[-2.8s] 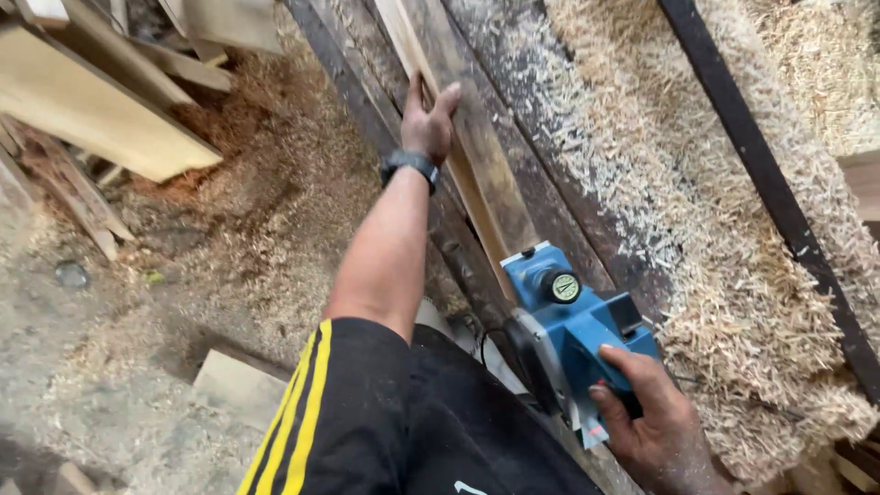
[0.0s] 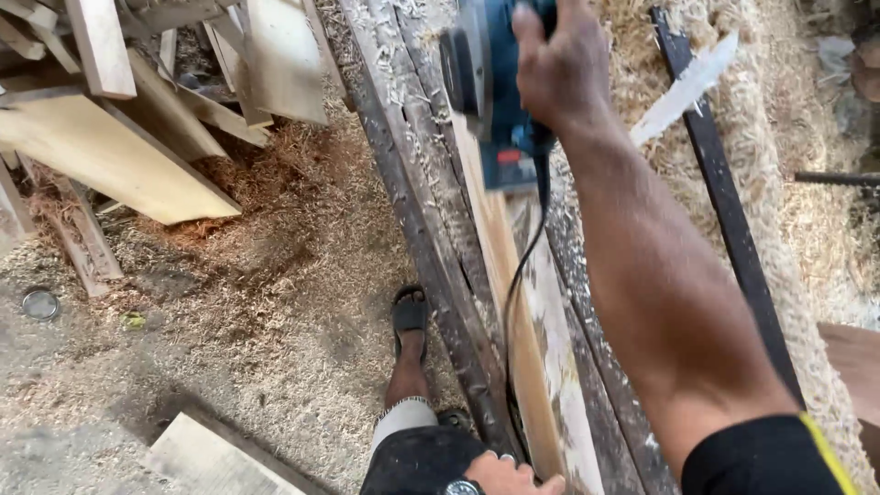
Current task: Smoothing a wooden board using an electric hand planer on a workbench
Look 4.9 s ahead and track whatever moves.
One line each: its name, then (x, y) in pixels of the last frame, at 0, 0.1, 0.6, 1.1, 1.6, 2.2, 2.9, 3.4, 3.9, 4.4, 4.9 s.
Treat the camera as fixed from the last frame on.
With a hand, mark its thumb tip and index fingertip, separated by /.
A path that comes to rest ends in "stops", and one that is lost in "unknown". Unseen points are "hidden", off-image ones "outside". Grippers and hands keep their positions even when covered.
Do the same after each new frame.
blue electric hand planer: (498, 83) (516, 160) (608, 489) outside outside (596, 457) (530, 166) (492, 19) outside outside (580, 405)
left hand: outside/(557, 485) outside/(535, 491) (494, 459)/(492, 404) outside outside/(482, 494) (516, 482)/(506, 458) (560, 398)/(522, 393) (554, 377)/(521, 377) outside outside (474, 468)/(451, 476)
right hand: (525, 18)/outside (551, 105)/(555, 86) (648, 463)/(646, 420) outside outside (614, 480)/(628, 444) (548, 147)/(562, 113) outside outside outside (598, 418)/(609, 382)

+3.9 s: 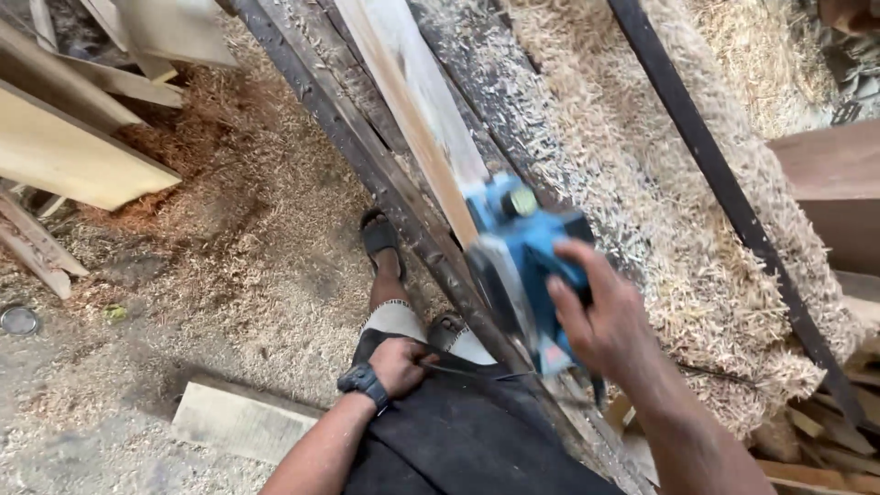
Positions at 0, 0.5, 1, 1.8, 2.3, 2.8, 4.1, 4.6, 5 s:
blue electric hand planer: (529, 275) (559, 339) (476, 171) outside outside (526, 272) (685, 247) stops
long wooden board: (440, 144) (440, 144) (440, 144) (440, 144) (440, 144) (440, 144) outside outside outside
left hand: (438, 353)/(424, 363) (456, 364)/(444, 367) (445, 320)/(429, 336) (474, 215)/(451, 231) (474, 228)/(449, 239) (402, 354)/(422, 331) (473, 145)/(358, 60) (619, 41)/outside (586, 44)/outside
right hand: (549, 286)/(548, 249) (575, 362)/(579, 326) (494, 176)/(498, 142) outside outside (551, 276)/(545, 239) (714, 252)/(742, 245) stops

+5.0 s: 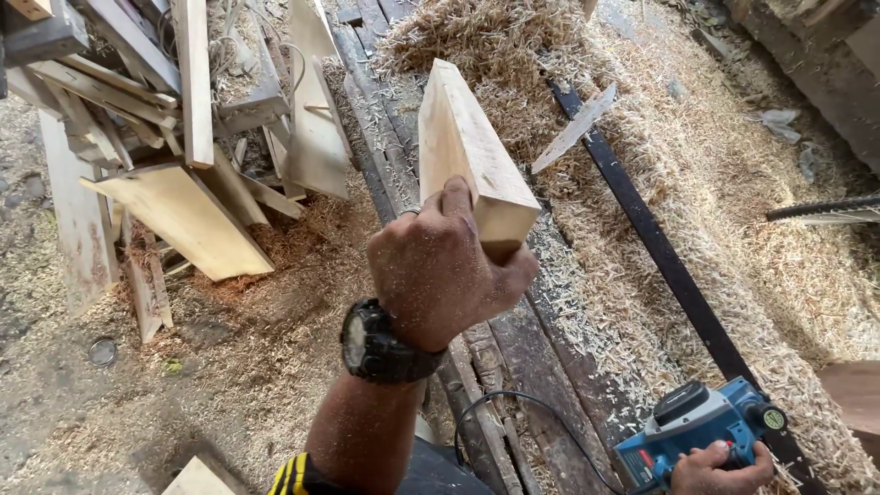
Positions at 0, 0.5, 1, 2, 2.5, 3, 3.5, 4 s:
blue electric hand planer: (701, 433) (699, 438) (700, 438) (698, 434) (698, 433) (704, 429) (701, 436) (685, 492)
long wooden board: (474, 154) (460, 158) (466, 158) (470, 151) (472, 147) (469, 150) (460, 168) (461, 226)
left hand: (526, 234)/(460, 182) (467, 248)/(468, 214) (475, 253)/(480, 215) (474, 241)/(478, 200) (473, 241)/(478, 201) (476, 245)/(484, 203) (481, 271)/(479, 229) (510, 377)/(468, 334)
right hand: (727, 448)/(753, 446) (725, 449)/(756, 448) (725, 450)/(756, 446) (720, 445)/(750, 445) (721, 443)/(752, 448) (717, 441)/(753, 447) (708, 447)/(757, 449) outside/(735, 472)

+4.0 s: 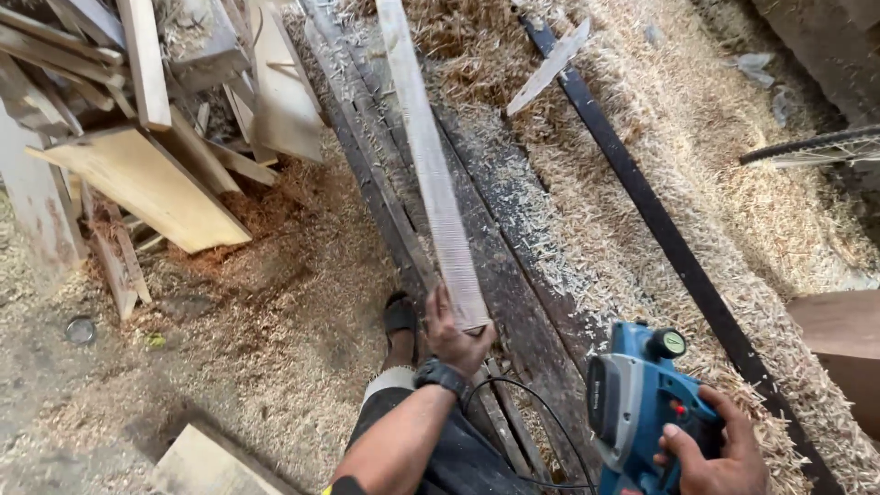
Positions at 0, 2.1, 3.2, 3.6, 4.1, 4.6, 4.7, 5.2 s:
blue electric hand planer: (653, 410) (396, 28) (697, 301) (693, 356) (687, 377) stops
long wooden board: (433, 172) (431, 177) (437, 173) (431, 156) (366, 165) (451, 101) stops
left hand: (489, 321)/(445, 281) (467, 375)/(460, 384) (507, 342)/(449, 289) (473, 323)/(435, 282) (345, 310)/(303, 264) (485, 183)/(479, 131) (490, 183)/(487, 138) (480, 174)/(486, 118)
right hand: (668, 425)/(699, 388) outside (737, 243)/(750, 215) (701, 351)/(759, 358) (709, 382)/(748, 394) (704, 379)/(744, 391) stops

